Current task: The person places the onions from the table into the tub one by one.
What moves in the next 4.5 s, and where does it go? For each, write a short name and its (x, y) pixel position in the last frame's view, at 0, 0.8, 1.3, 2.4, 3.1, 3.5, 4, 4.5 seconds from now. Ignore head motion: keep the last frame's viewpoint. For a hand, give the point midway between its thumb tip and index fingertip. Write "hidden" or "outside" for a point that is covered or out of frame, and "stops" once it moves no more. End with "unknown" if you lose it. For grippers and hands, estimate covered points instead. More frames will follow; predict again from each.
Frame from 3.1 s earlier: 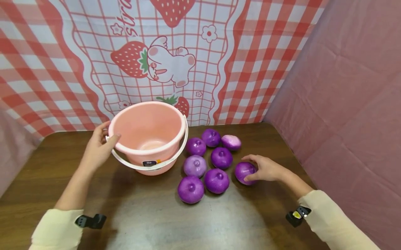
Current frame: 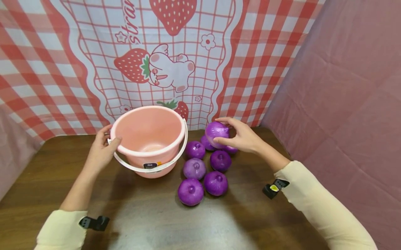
purple onion: (217, 134) (207, 127) (199, 124) (180, 117) (168, 120) (163, 123) (158, 125) (153, 128)
right hand: (219, 130) (209, 124) (201, 120) (182, 113) (171, 116) (166, 118) (161, 121) (156, 124)

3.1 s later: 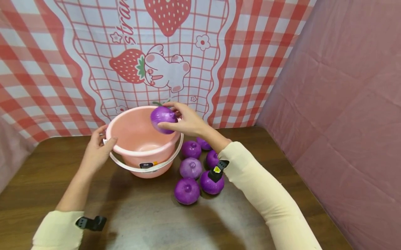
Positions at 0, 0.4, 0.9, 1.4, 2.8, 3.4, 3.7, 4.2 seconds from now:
purple onion: (164, 119) (159, 122) (154, 125) (148, 127) (139, 151) stops
right hand: (166, 115) (162, 118) (157, 120) (152, 123) (146, 125) (147, 125) (150, 124) (157, 118)

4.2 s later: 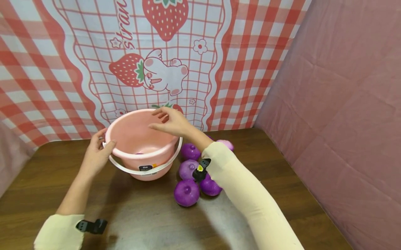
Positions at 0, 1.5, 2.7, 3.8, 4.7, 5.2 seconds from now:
right hand: (156, 120) (193, 117) (217, 128) (229, 139) (232, 144) (230, 143)

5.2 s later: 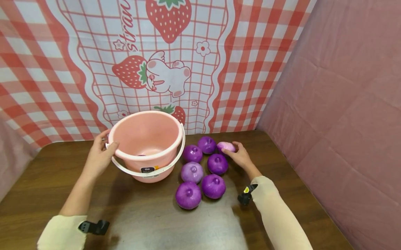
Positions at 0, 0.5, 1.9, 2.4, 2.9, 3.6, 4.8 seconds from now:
purple onion with a whitish end: (226, 148) (226, 147) (234, 141) (234, 138) (233, 133) (228, 126) (210, 118)
right hand: (232, 145) (230, 144) (238, 138) (238, 135) (237, 130) (232, 123) (215, 115)

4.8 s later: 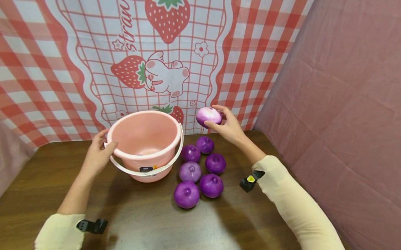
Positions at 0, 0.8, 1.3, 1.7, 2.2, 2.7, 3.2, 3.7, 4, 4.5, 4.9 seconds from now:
purple onion with a whitish end: (209, 117) (192, 117) (182, 118) (175, 119) (167, 120) (161, 120) (158, 121) (154, 121) (152, 122) (148, 121) (148, 120)
right hand: (213, 115) (197, 114) (186, 115) (179, 116) (170, 117) (165, 117) (162, 118) (158, 118) (155, 118) (152, 117) (151, 117)

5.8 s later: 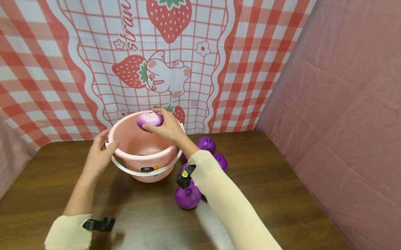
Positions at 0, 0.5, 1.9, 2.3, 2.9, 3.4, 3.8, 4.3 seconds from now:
purple onion with a whitish end: (150, 122) (149, 123) (150, 126) (156, 146) stops
right hand: (153, 117) (153, 119) (152, 120) (152, 121) (151, 120) (154, 116) (164, 112) (187, 114)

